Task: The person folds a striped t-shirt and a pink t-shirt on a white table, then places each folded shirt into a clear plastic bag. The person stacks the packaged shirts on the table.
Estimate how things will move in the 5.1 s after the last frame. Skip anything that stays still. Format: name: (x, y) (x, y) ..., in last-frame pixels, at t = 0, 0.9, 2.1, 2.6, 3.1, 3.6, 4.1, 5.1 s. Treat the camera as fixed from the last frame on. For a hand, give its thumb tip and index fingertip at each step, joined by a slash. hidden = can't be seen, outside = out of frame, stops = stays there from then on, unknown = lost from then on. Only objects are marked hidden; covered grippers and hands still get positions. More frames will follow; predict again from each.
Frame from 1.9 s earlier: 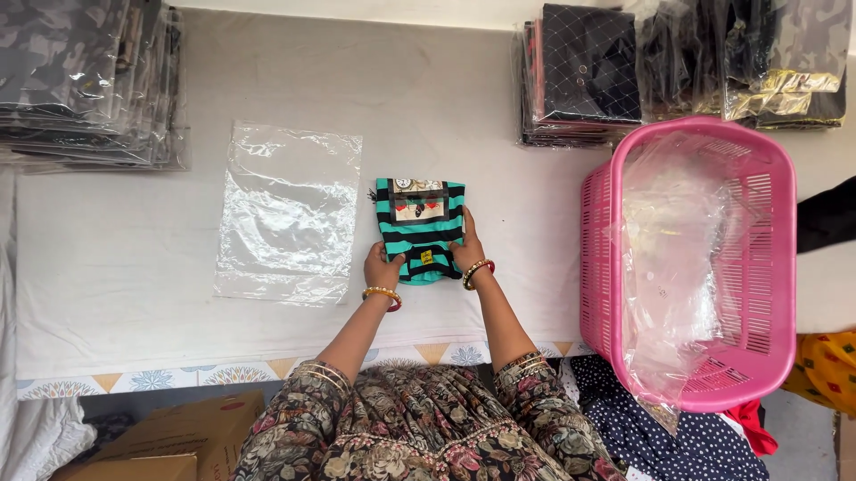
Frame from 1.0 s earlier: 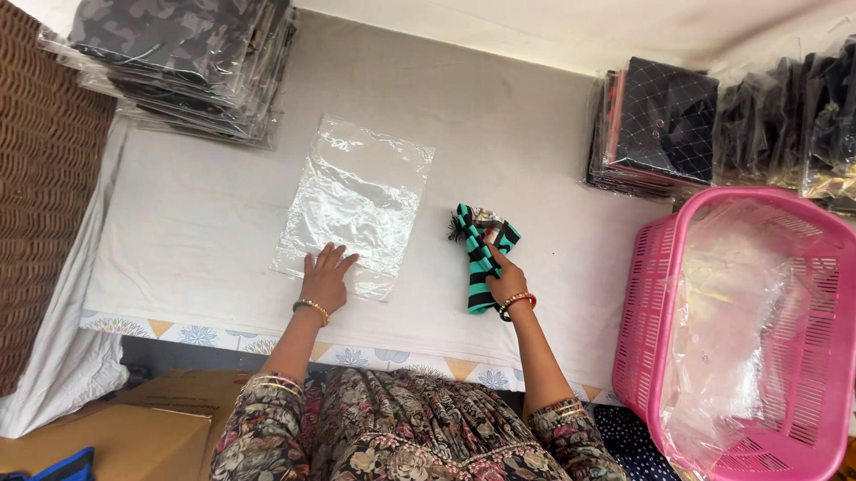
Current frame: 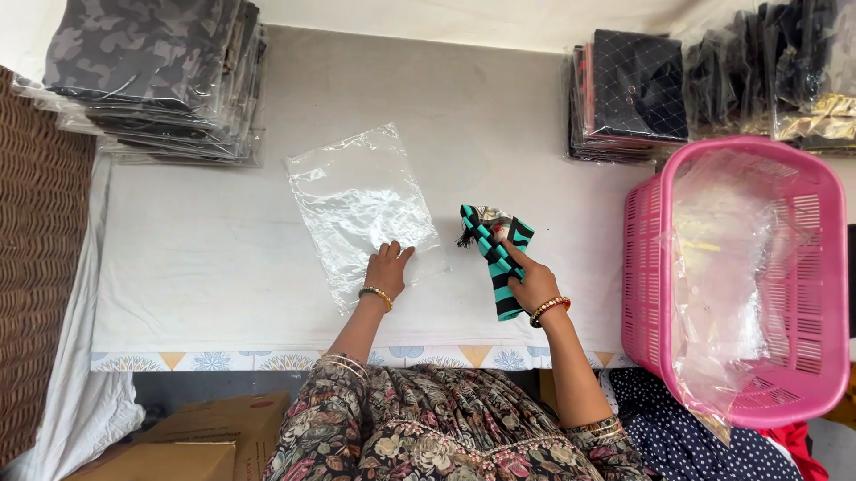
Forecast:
teal and black striped t-shirt: (500, 259) (422, 275) (465, 242) (475, 251) (478, 253) (475, 254) (474, 251) (467, 232)
clear plastic bag: (364, 214) (386, 189) (478, 199) (466, 202) (458, 203) (462, 200) (456, 195) (462, 191)
left hand: (390, 273)/(412, 249) (415, 247)/(421, 244) (496, 291)/(524, 271) (476, 316)/(478, 285) (451, 323)/(454, 306) (454, 309)/(462, 297) (462, 299)/(468, 294) (443, 277)/(457, 258)
right hand: (514, 281)/(503, 239) (461, 304)/(426, 280) (480, 275)/(489, 241) (512, 257)/(512, 236) (473, 292)/(478, 270) (498, 305)/(480, 276) (486, 308)/(472, 277) (474, 281)/(451, 251)

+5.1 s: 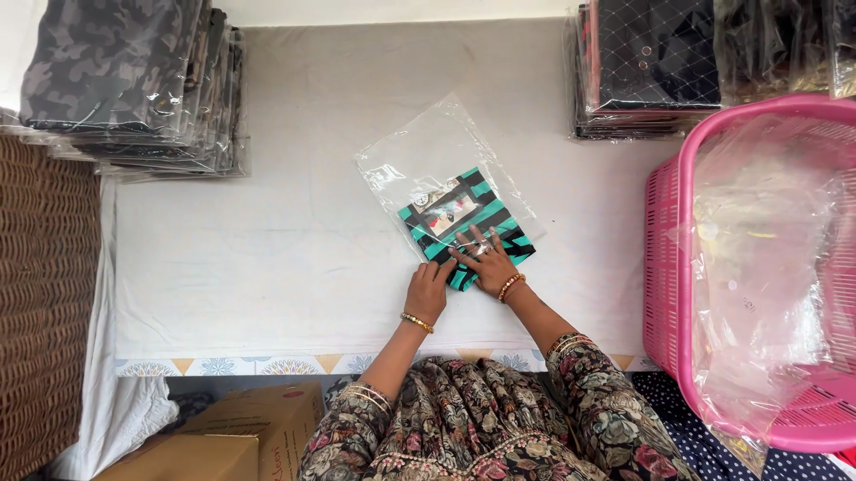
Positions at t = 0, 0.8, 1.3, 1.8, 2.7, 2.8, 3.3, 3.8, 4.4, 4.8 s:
teal and black striped t-shirt: (467, 227) (418, 175) (422, 177) (428, 183) (425, 189) (427, 191) (436, 224) (439, 226) (464, 200) (643, 48)
clear plastic bag: (449, 190) (442, 182) (444, 185) (446, 195) (438, 207) (439, 208) (440, 225) (444, 227) (471, 202) (661, 49)
left hand: (440, 279)/(452, 260) (437, 282)/(454, 253) (441, 287)/(452, 260) (414, 294)/(432, 274) (405, 252)/(407, 255) (401, 253)/(404, 255) (400, 284)/(398, 286) (409, 256)/(403, 254) (447, 226)/(442, 217) (589, 89)/(590, 69)
right hand: (476, 279)/(448, 251) (422, 214)/(397, 192) (449, 241)/(425, 219) (507, 249)/(503, 231) (510, 193)/(510, 201) (515, 198)/(512, 206) (508, 243)/(520, 230) (497, 240)/(503, 227) (558, 246)/(574, 234) (559, 256)/(576, 242)

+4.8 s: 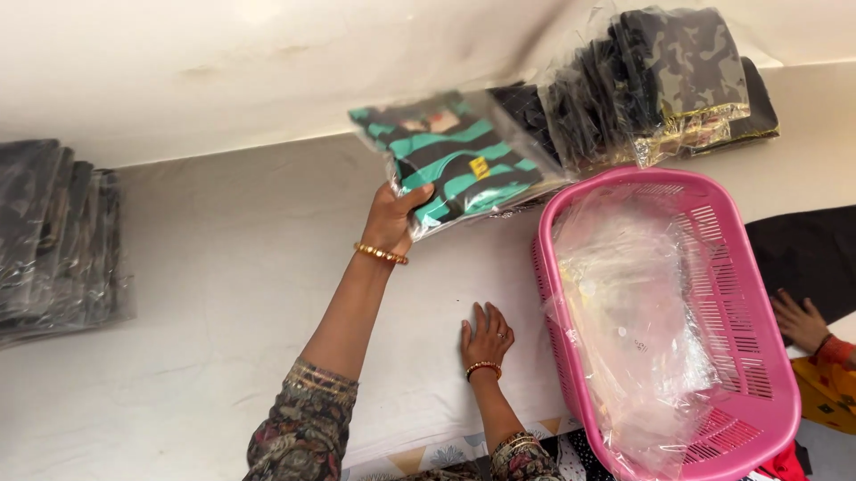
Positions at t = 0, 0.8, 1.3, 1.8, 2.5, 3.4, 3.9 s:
teal and black striped t-shirt: (452, 158) (507, 131) (508, 140) stops
clear plastic bag: (461, 160) (514, 133) (514, 141) stops
left hand: (430, 187)/(429, 170) (474, 172)/(445, 135) (447, 215)/(428, 189) (384, 365)/(377, 335) stops
right hand: (465, 322)/(477, 305) (463, 324)/(475, 306) (461, 327)/(474, 310) (473, 157)/(498, 118) (480, 152)/(501, 116) (462, 155)/(486, 117) (475, 147)/(505, 116)

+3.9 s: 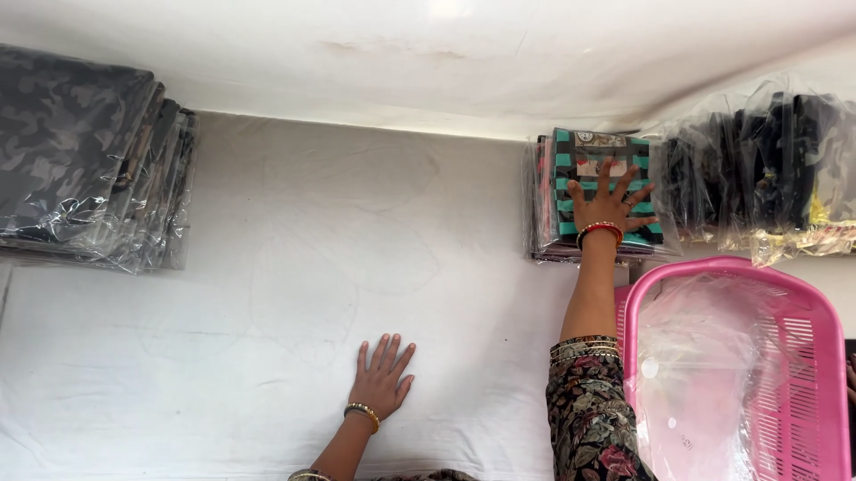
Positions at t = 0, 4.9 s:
left hand: (411, 374)/(412, 343) outside
right hand: (565, 181)/(604, 157) (429, 402)/(430, 385)

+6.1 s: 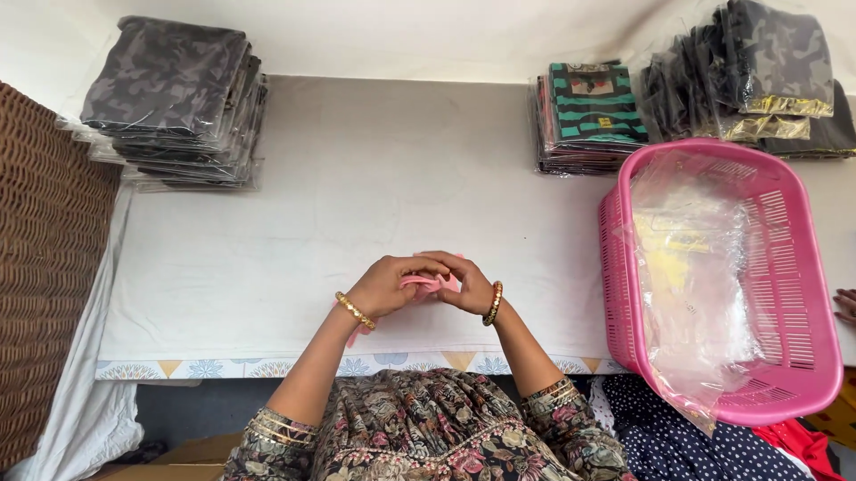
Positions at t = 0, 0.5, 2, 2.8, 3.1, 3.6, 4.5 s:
pink t-shirt: (425, 282) (434, 207) (415, 235) (417, 254) (413, 232) (410, 235) (411, 240)
left hand: (415, 291)/(442, 272) (314, 186)/(329, 183) (335, 304)/(331, 309) (291, 209)/(299, 214) (319, 192)/(324, 194) (338, 322)/(316, 322) (333, 320)/(320, 313)
right hand: (440, 287)/(432, 246) (537, 176)/(538, 175) (528, 293)/(530, 285) (547, 211)/(548, 207) (504, 203)/(510, 186) (505, 289)/(522, 281) (519, 295)/(527, 289)

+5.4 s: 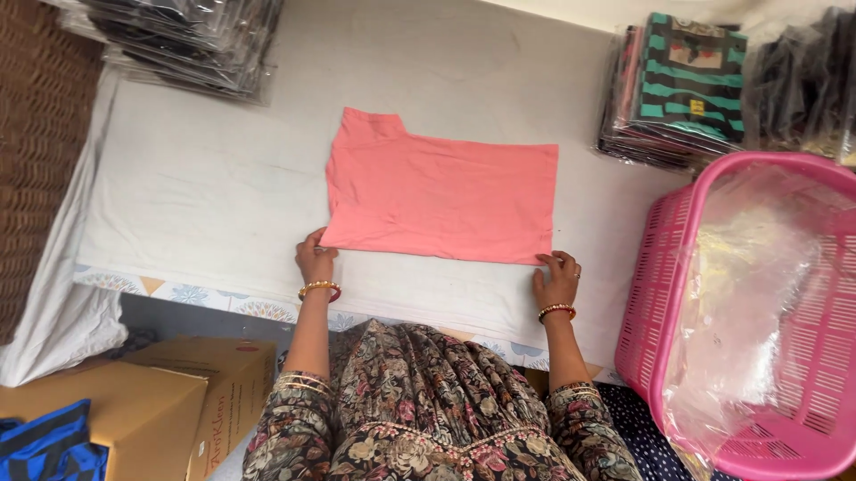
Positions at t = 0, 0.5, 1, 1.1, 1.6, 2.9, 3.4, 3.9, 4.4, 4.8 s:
pink t-shirt: (439, 195) (441, 195) (441, 215) (443, 215) (443, 211) (441, 225) stops
left hand: (334, 248)/(322, 229) (343, 245)/(333, 237) (334, 261)/(325, 263) (335, 265)/(325, 255) (347, 228)/(342, 206) (341, 183)/(350, 181) (354, 216)/(365, 206) (354, 354)/(348, 346) (360, 270)/(358, 271) (404, 214)/(397, 182)
right hand: (539, 272)/(539, 257) (545, 267)/(543, 259) (547, 291)/(546, 284) (546, 296)/(546, 283) (516, 247)/(527, 222) (556, 205)/(553, 200) (560, 222)/(552, 211) (501, 244)/(507, 229) (475, 231)/(495, 198) (494, 220)/(518, 192)

